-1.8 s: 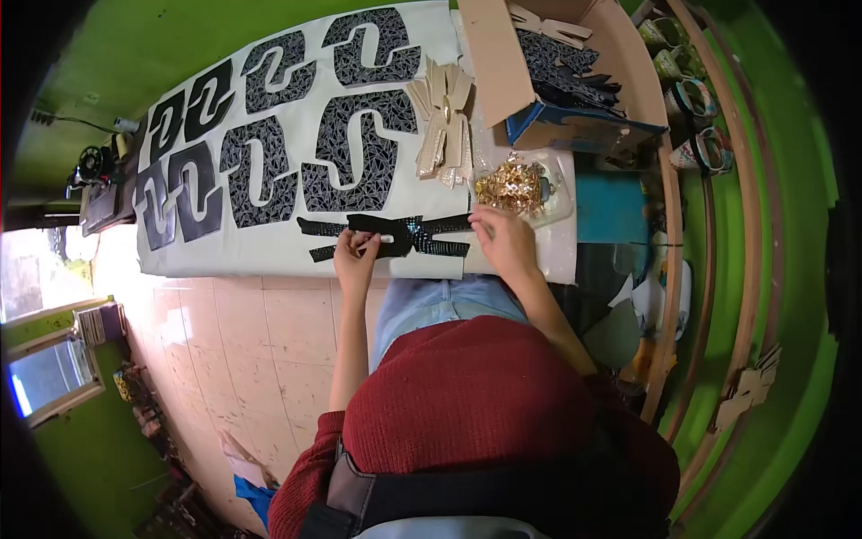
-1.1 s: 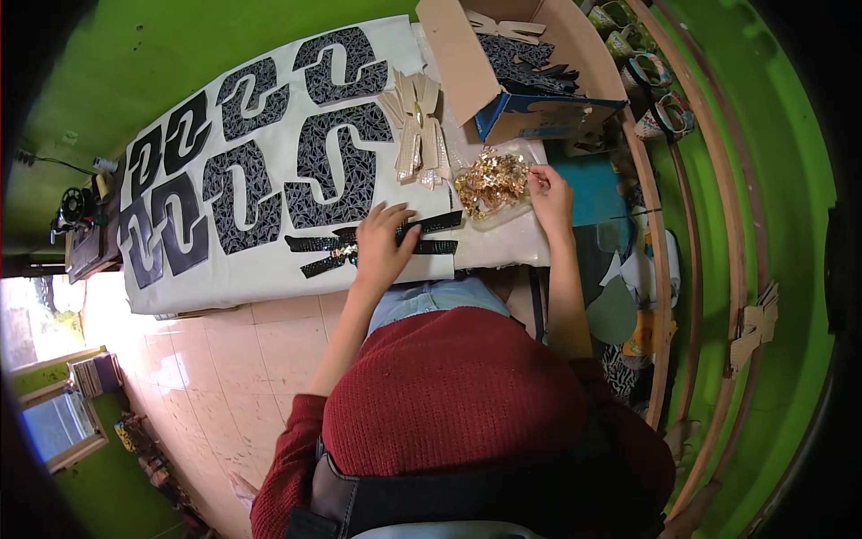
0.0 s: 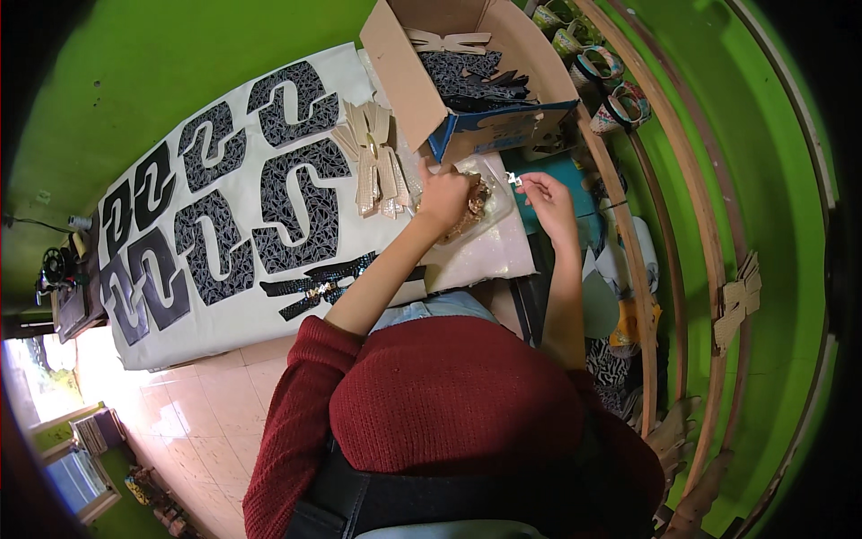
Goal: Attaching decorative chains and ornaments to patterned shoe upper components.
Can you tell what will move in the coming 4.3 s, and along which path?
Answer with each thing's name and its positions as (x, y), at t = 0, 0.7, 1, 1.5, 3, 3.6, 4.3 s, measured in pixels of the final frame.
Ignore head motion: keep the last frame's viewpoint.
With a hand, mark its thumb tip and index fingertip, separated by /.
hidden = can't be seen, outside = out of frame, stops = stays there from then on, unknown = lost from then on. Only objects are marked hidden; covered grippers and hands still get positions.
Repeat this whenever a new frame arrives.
glossy black X-shaped shoe upper: (412, 274) (412, 274) (412, 274) (412, 274) (352, 284) stops
gold chain ornament: (513, 179) (441, 228) (361, 259) (363, 261) (373, 271) (368, 274) (376, 272)
left hand: (468, 191)/(474, 184) (430, 230)/(433, 225) (348, 256)/(352, 256) (350, 263)/(352, 262) (362, 285)/(361, 272) stops
right hand: (525, 182)/(519, 179) (452, 236)/(445, 226) (374, 260)/(372, 257) (373, 258)/(375, 256) (380, 267)/(393, 251) (382, 270)/(396, 248) (390, 252)/(399, 249)

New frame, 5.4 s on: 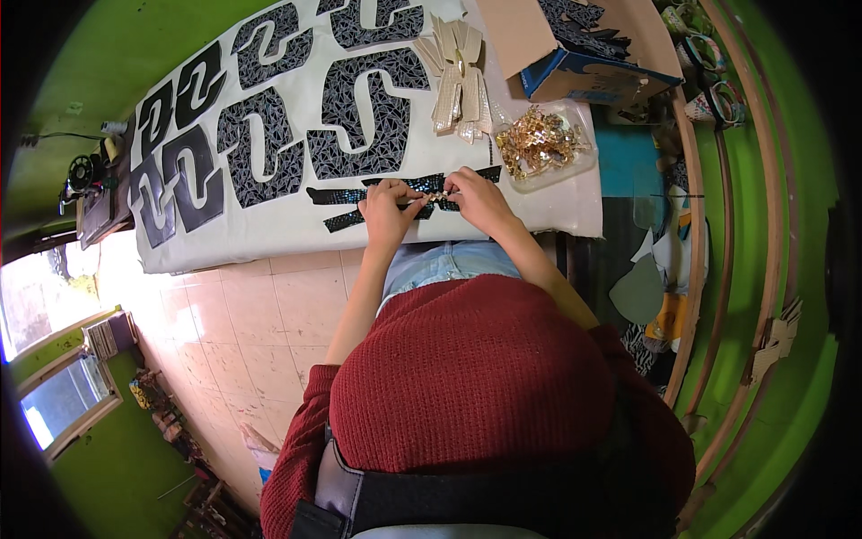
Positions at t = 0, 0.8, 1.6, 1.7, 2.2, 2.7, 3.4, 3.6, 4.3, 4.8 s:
glossy black X-shaped shoe upper: (431, 194) (428, 195) (433, 194) (435, 193) (433, 193) (433, 193) (428, 199) (423, 214) (377, 197) (378, 201)
gold chain ornament: (435, 197) (428, 199) (431, 198) (433, 197) (433, 195) (434, 197) (432, 206) (424, 214) (377, 198) (378, 201)
left hand: (422, 204)/(415, 197) (424, 202)/(414, 197) (430, 199)/(413, 192) (431, 197)/(413, 192) (428, 204)/(414, 189) (430, 196)/(412, 174) (418, 212)/(407, 182) (406, 220)/(391, 204) (356, 195)/(345, 186) (354, 188)/(343, 189)
right hand: (452, 196)/(452, 189) (436, 199)/(453, 190) (434, 203)/(454, 189) (440, 197)/(455, 189) (447, 191)/(453, 184) (447, 195)/(461, 172) (455, 203)/(452, 190) (446, 213)/(442, 195) (415, 182)/(411, 176) (413, 186)/(411, 181)

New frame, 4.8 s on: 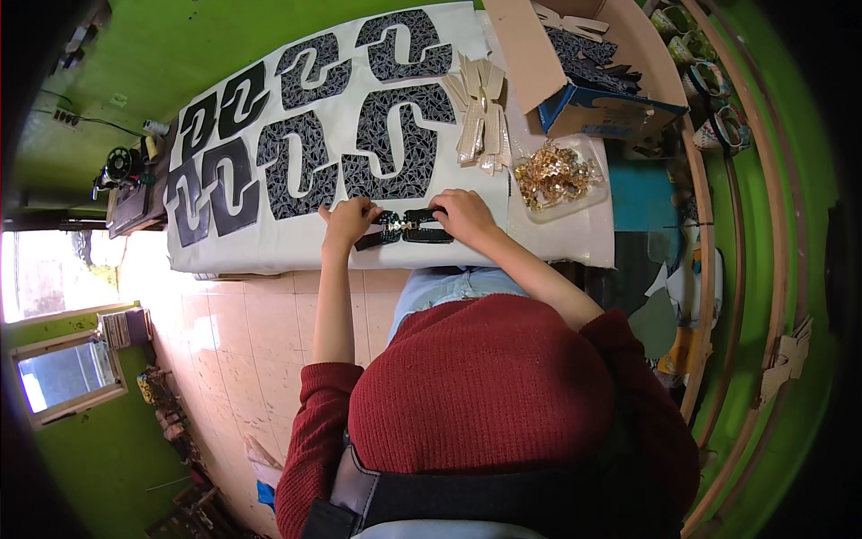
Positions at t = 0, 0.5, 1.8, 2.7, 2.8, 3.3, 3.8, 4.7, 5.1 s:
glossy black X-shaped shoe upper: hidden hidden hidden (597, 78) (604, 66) (587, 68) (517, 185) (484, 228) (489, 228)
left hand: (382, 212)/(371, 213) (383, 216)/(372, 209) (572, 118)/(561, 99) (584, 123)/(570, 97) (581, 122)/(566, 95) (562, 87)/(585, 80) (427, 204)/(431, 187) (432, 240)/(436, 223) (444, 241)/(445, 228)
right hand: (437, 214)/(435, 209) (442, 212)/(439, 204) (578, 79)/(582, 75) (595, 60)/(586, 61) (606, 40)/(600, 41) (666, 54)/(662, 45) (575, 162)/(569, 154) (529, 230)/(531, 227) (552, 221)/(549, 215)

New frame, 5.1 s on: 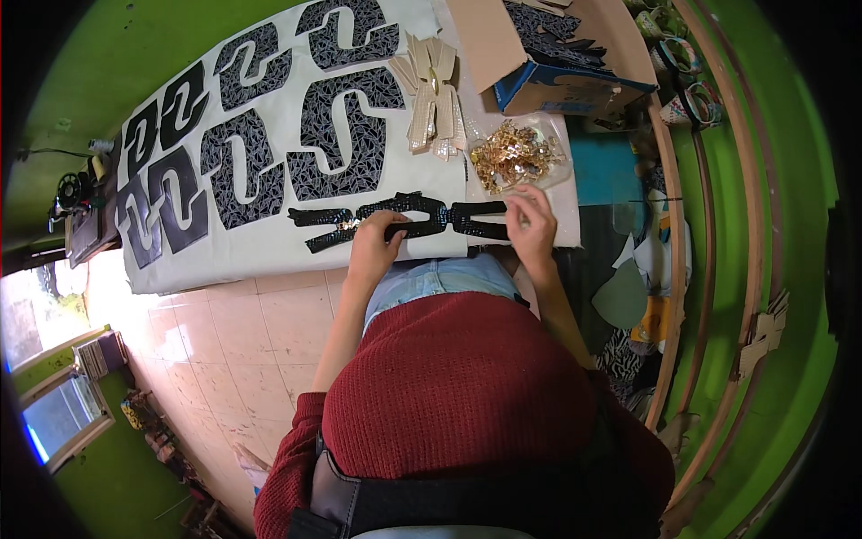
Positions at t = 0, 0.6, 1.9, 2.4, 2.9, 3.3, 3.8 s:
glossy black X-shaped shoe upper: (447, 216) (442, 216) (434, 227) (425, 219) stops
gold chain ornament: hidden (521, 173) (438, 212) (426, 220) stops
left hand: (401, 233)/(402, 219) (407, 231)/(411, 213) (425, 210)/(428, 206) (412, 218)/(412, 215) (407, 232)/(405, 211) stops
right hand: (513, 204)/(510, 198) (526, 178)/(527, 173) (455, 212)/(451, 210) (440, 218)/(443, 212) (438, 224)/(437, 213) stops

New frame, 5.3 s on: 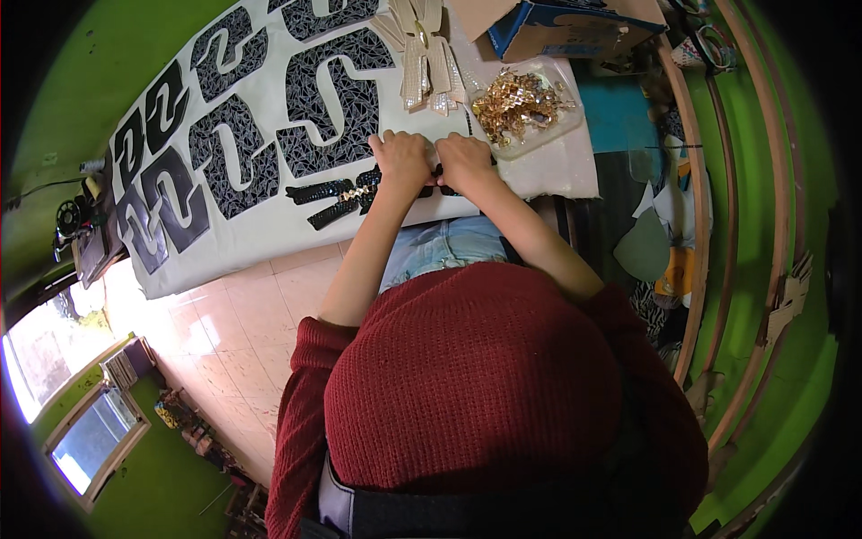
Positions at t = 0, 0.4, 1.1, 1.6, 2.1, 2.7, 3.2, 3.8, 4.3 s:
glossy black X-shaped shoe upper: (436, 179) (435, 178) (438, 179) (432, 177) (434, 179) (355, 186) stops
gold chain ornament: hidden hidden (439, 179) hidden hidden (353, 186) (359, 188) stops
left hand: (426, 178)/(418, 155) (432, 181)/(422, 160) (432, 190)/(425, 161) (430, 184)/(424, 147) (417, 193)/(423, 161) (328, 178)/(323, 187) (336, 185)/(328, 183) (327, 204)/(306, 184) (361, 214)/(319, 183)
right hand: (445, 174)/(445, 159) (443, 182)/(445, 156) (450, 184)/(450, 163) (445, 174)/(443, 154) (452, 186)/(452, 171) (377, 170)/(377, 165) (381, 173)/(387, 166) (386, 167)/(385, 165) (403, 192)/(389, 158)

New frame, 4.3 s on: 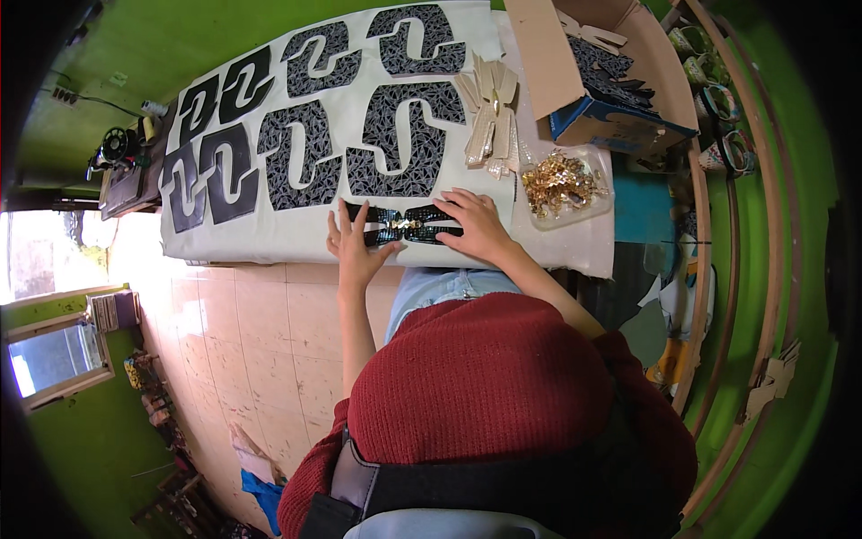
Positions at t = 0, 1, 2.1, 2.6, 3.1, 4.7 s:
glossy black X-shaped shoe upper: hidden hidden (588, 112) (633, 67) (531, 153) (530, 233)
left hand: (398, 245)/(369, 205) (601, 125)/(595, 113) (602, 131)/(594, 106) (599, 85)/(597, 44) (499, 162)/(514, 148) (507, 248)/(513, 232)
right hand: (442, 235)/(438, 202) (612, 102)/(609, 92) (603, 108)/(603, 101) (656, 90)/(664, 83) (580, 183)/(584, 175) (563, 250)/(561, 240)

